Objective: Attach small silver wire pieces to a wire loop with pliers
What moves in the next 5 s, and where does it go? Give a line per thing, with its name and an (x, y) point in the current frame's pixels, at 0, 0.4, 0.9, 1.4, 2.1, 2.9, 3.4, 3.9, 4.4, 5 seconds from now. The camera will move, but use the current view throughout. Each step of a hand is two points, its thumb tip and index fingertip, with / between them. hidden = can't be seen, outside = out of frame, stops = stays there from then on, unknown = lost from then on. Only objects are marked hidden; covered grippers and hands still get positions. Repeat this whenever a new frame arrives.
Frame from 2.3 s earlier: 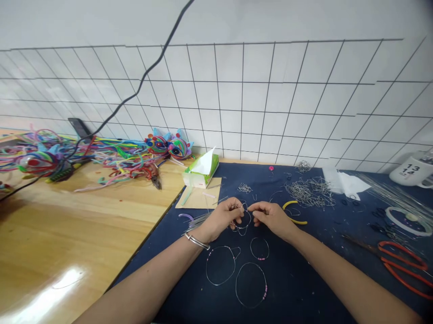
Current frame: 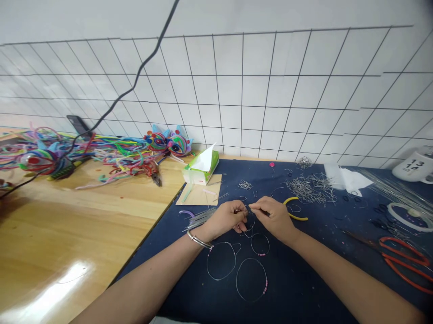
yellow-handled pliers: (291, 208) (291, 208) (291, 208) (291, 208) (291, 208) (291, 208) (278, 209) (281, 201) (309, 166) (314, 161)
left hand: (249, 213)/(248, 215) (250, 215)/(248, 216) (250, 216)/(249, 219) (248, 215)/(250, 217) (249, 213)/(248, 215) (247, 209)/(245, 211) (244, 207)/(244, 209) (244, 206)/(244, 207) (245, 204)/(245, 206) (247, 207)/(247, 208)
right hand: (256, 209)/(249, 208) (255, 213)/(248, 211) (255, 214)/(249, 216) (256, 210)/(251, 210) (257, 210)/(252, 211) (260, 212)/(256, 209) (291, 219)/(284, 209) (284, 205)/(282, 202) (306, 166)/(309, 166) (309, 159)/(306, 159)

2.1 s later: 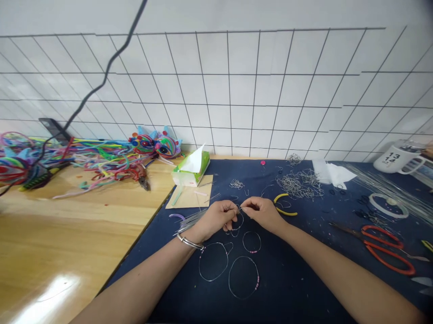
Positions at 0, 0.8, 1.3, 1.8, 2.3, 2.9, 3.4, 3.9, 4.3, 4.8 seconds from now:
silver wire loop with small side loops: (236, 221) (235, 219) (234, 217) (234, 216) (235, 215) (238, 217) (236, 212) (239, 205) (249, 200) (248, 207)
yellow-handled pliers: (280, 204) (280, 204) (269, 205) (271, 197) (298, 163) (301, 157) (288, 174) (263, 212) (266, 199) (260, 203)
left hand: (239, 212)/(239, 214) (237, 207)/(236, 210) (234, 206)/(235, 208) (234, 205)/(235, 206) (235, 203)/(236, 205) (238, 206)/(238, 207) (236, 201)/(236, 203) (237, 194)/(238, 197) (246, 190)/(247, 194) (246, 197)/(247, 200)
right hand: (247, 208)/(242, 209) (250, 210)/(247, 207) (281, 214)/(274, 205) (273, 201)/(272, 198) (295, 162)/(297, 162) (297, 156)/(294, 155) (287, 164)/(275, 163) (257, 209)/(255, 212) (264, 198)/(266, 202) (260, 205)/(266, 205)

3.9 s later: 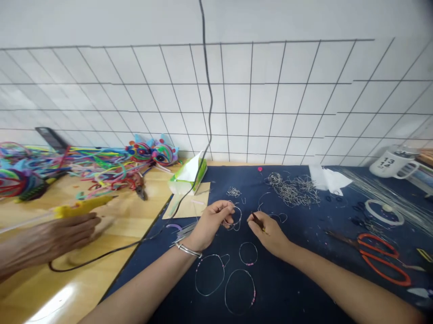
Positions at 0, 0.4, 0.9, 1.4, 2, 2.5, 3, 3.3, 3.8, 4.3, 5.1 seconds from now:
silver wire loop with small side loops: (235, 217) (244, 211) (243, 217) (244, 222) (245, 223) (244, 225) (240, 223) (242, 226) (243, 226) stops
yellow-handled pliers: (259, 222) (262, 208) (256, 212) (257, 212) (256, 214) (258, 214) (266, 206) (260, 212) stops
left hand: (232, 206)/(233, 208) (242, 200)/(243, 204) (242, 208)/(243, 210) (244, 213)/(244, 215) (244, 213)/(244, 216) (244, 216)/(245, 219) (242, 214)/(243, 217) (245, 218)/(247, 220) stops
right hand: (252, 221)/(251, 224) (259, 209)/(262, 212) (256, 215)/(262, 214) (256, 216)/(263, 214) (256, 218)/(262, 215) (261, 215)/(262, 205) (263, 209)/(266, 202) (262, 212)/(263, 204) stops

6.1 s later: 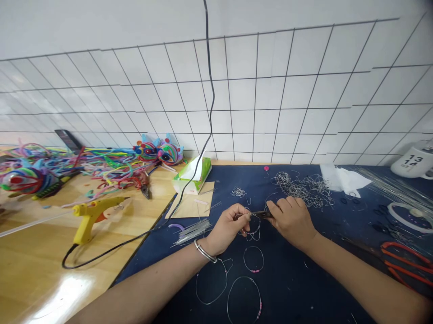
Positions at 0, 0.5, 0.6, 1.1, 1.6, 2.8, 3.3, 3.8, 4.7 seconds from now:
right hand: (268, 216)/(269, 204) (269, 215)/(270, 205) (270, 215)/(270, 205) (268, 213)/(271, 206) (268, 215)/(271, 207) (269, 216)/(270, 205) (267, 219)/(271, 211) (266, 219)/(273, 214) (268, 219)/(270, 210)

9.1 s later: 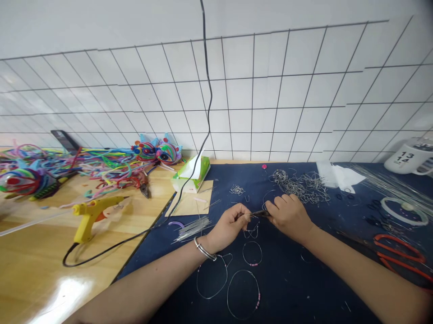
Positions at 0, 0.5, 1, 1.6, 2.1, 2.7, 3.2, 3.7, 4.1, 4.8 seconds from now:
silver wire loop with small side loops: (252, 225) (252, 226) (249, 224) (251, 227) (252, 229) (254, 234) stops
left hand: (250, 214)/(249, 219) (250, 215)/(250, 220) (249, 212)/(248, 217) (251, 215)/(251, 219) (253, 217)/(252, 221) (254, 221)/(256, 220) (255, 226)/(257, 218) stops
right hand: (268, 211)/(270, 205) (268, 212)/(269, 207) (268, 210)/(269, 206) (262, 219)/(258, 215) (260, 221)/(260, 222) stops

